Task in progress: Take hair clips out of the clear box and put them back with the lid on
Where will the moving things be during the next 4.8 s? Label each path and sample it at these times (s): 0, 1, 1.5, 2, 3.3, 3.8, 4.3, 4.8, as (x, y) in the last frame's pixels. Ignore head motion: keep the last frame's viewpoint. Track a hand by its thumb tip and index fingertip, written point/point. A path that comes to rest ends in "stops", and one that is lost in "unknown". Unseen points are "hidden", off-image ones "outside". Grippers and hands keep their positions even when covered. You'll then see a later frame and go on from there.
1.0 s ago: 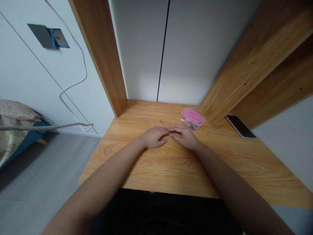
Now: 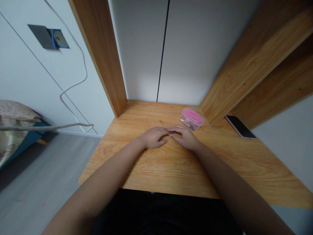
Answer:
clear plastic box with hinged lid: (192, 120) (192, 120) (192, 120) (191, 119) (178, 120) (173, 123) (171, 126) (171, 127)
pink oval tray: (193, 117) (193, 117) (193, 117) (191, 115) (179, 118) (174, 121) (171, 124) (171, 125)
left hand: (167, 142)/(173, 136) (167, 142)/(173, 137) (168, 142)/(173, 136) (168, 141)/(173, 136) (168, 139)/(173, 135) (166, 131)/(171, 125) (166, 131)/(170, 121) (166, 132)/(170, 122)
right hand: (171, 135)/(166, 132) (171, 135)/(166, 132) (171, 134)/(167, 131) (188, 122)/(186, 115) (179, 126)/(179, 115) (174, 129)/(174, 119) (172, 132)/(171, 122) (170, 133)/(171, 122)

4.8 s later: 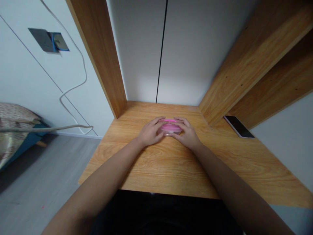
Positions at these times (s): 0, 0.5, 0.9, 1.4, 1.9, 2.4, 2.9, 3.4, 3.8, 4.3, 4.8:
left hand: (165, 133)/(169, 122) (168, 135)/(162, 115) (168, 137)/(164, 116) (169, 136)/(164, 116) (171, 138)/(164, 119) (169, 141)/(164, 123) (169, 141)/(163, 116) (169, 139)/(161, 113) (169, 140)/(169, 120) (168, 140)/(169, 123) (168, 140)/(169, 123)
right hand: (169, 134)/(170, 123) (171, 133)/(170, 123) (170, 136)/(169, 125) (171, 133)/(171, 122) (174, 132)/(171, 122) (173, 134)/(169, 131) (177, 128)/(175, 125) (182, 125)/(178, 122) (176, 127)/(172, 124) (175, 128)/(171, 126) (175, 128)/(171, 126)

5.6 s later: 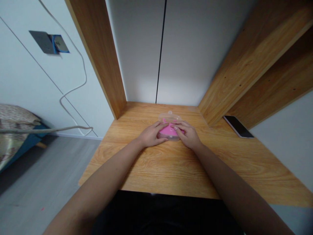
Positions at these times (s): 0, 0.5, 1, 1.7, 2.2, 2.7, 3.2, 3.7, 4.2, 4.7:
clear plastic box with hinged lid: (169, 129) (169, 129) (169, 130) (169, 129) (169, 129) (169, 129) (168, 129) (169, 129) (168, 129) (164, 122)
pink oval tray: (169, 131) (169, 131) (169, 131) (170, 131) (169, 130) (171, 130) (171, 129) (171, 129) (173, 128) (181, 119)
small dark hair tie: hidden hidden hidden hidden hidden hidden hidden (179, 128) (181, 128) (189, 123)
left hand: (168, 140)/(169, 124) (168, 140)/(170, 124) (168, 140)/(169, 124) (168, 140)/(169, 124) (168, 140)/(169, 124) (168, 140)/(168, 121) (168, 139)/(168, 121) (168, 139)/(168, 120) (168, 139)/(167, 119) (163, 132)/(158, 114)
right hand: (175, 128)/(170, 127) (175, 128)/(170, 127) (175, 128)/(170, 127) (175, 128)/(170, 127) (175, 128)/(170, 127) (173, 131)/(170, 123) (171, 133)/(169, 123) (170, 135)/(170, 122) (171, 133)/(172, 120) (179, 123)/(185, 113)

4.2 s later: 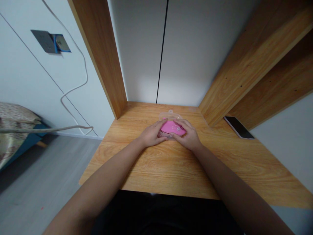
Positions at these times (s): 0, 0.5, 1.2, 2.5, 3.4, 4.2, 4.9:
clear plastic box with hinged lid: (169, 129) (165, 122) stops
pink oval tray: (173, 128) (182, 120) (182, 125) (180, 126) (180, 127) (184, 121) (185, 121)
small pale hair clip: (174, 128) hidden hidden hidden hidden (182, 132) (182, 132)
small dark hair tie: (181, 128) (190, 124) hidden hidden hidden hidden hidden
left hand: (168, 139)/(168, 119) (163, 132)/(159, 114) stops
right hand: (172, 133)/(173, 121) (180, 123)/(186, 113) (180, 128)/(184, 118) (184, 124)/(180, 121) (180, 129)/(176, 122) (186, 126)/(181, 116) (187, 125)/(184, 116)

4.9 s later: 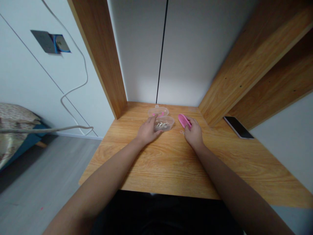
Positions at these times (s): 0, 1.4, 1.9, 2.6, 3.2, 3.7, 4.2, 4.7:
right hand: (187, 125)/(184, 116) (186, 125)/(184, 117) (186, 121)/(184, 117) (185, 121)/(183, 118) (185, 122)/(182, 118) (185, 123)/(184, 117) (192, 125)/(187, 118) (189, 124)/(191, 116)

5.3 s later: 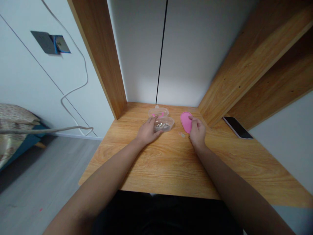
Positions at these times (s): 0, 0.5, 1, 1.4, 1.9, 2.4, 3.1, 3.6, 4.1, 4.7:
clear plastic box with hinged lid: (163, 122) (163, 122) (163, 122) (163, 122) (163, 122) (163, 122) (165, 123) (168, 124) stops
pink oval tray: (187, 123) (190, 123) (193, 123) (195, 122) (199, 124) stops
left hand: (162, 131)/(159, 116) (162, 131)/(159, 116) (162, 131)/(159, 116) (162, 131)/(159, 117) (162, 131)/(159, 116) (162, 131)/(159, 116) (162, 132)/(159, 116) (164, 134)/(164, 116) stops

